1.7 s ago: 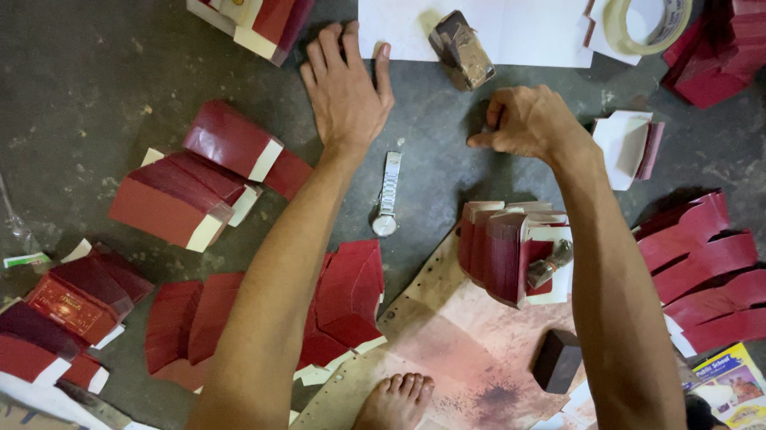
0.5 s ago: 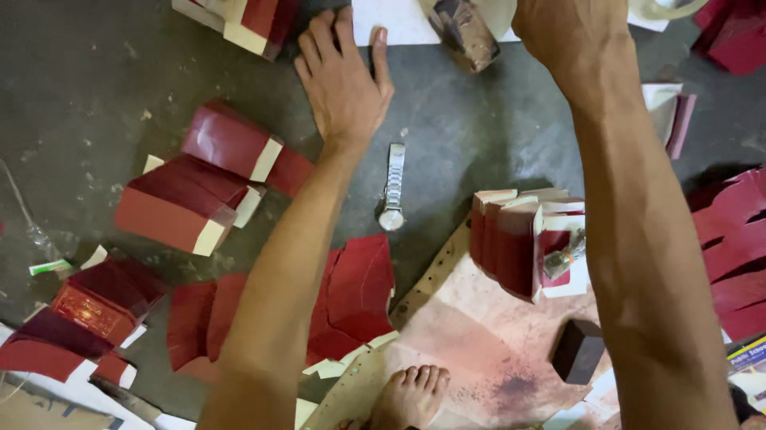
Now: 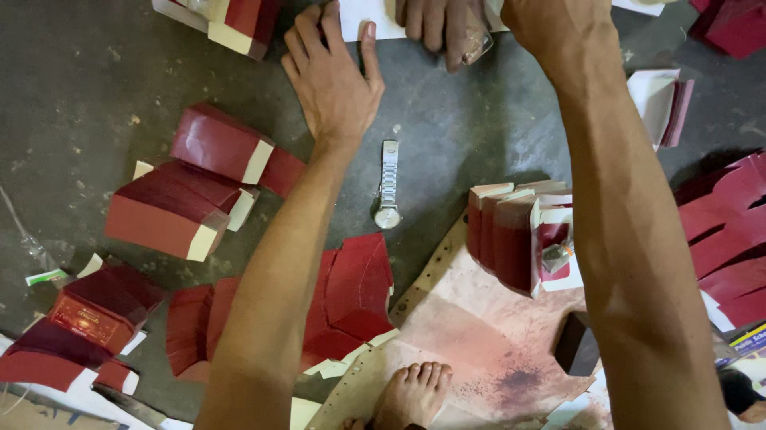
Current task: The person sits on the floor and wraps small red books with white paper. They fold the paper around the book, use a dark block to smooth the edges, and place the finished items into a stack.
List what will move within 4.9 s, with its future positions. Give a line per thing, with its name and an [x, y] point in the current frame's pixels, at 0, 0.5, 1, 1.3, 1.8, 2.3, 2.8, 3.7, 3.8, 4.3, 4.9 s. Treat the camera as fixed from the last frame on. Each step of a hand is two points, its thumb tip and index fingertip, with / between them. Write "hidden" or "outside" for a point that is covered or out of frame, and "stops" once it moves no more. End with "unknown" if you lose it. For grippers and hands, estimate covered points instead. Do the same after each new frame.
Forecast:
left hand: [368, 29]/[330, 5] [365, 26]/[330, 5] [363, 29]/[328, 9] [361, 27]/[326, 9] [363, 33]/[330, 17] [362, 36]/[331, 22] [365, 37]/[333, 24] [362, 30]/[336, 11] [365, 28]/[341, 9] [323, 8]/outside [350, 20]/[327, 6]

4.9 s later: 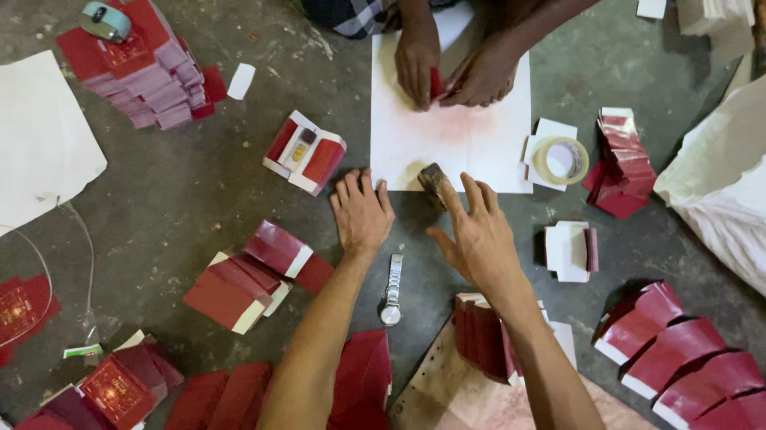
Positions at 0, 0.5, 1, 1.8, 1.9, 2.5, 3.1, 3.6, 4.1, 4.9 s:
red and white folded carton: [437, 84] [437, 84] [437, 84] [437, 84] [437, 84] [437, 84] [466, 114] [482, 131] [641, 248] [595, 274]
left hand: [383, 181]/[366, 170] [383, 184]/[366, 173] [382, 187]/[363, 173] [382, 185]/[364, 172] [381, 185]/[364, 172] [379, 193]/[361, 179] [375, 181]/[357, 167] [379, 189]/[360, 177] [383, 204]/[357, 189] [527, 247]/[543, 229]
right hand: [433, 231]/[446, 178] [407, 276]/[417, 223] [381, 344]/[390, 307] [416, 401]/[426, 388] [413, 405]/[421, 392] [473, 236]/[493, 235] [400, 113]/[412, 116] [469, 118]/[469, 129] [658, 274]/[650, 287] [560, 297]/[563, 286]

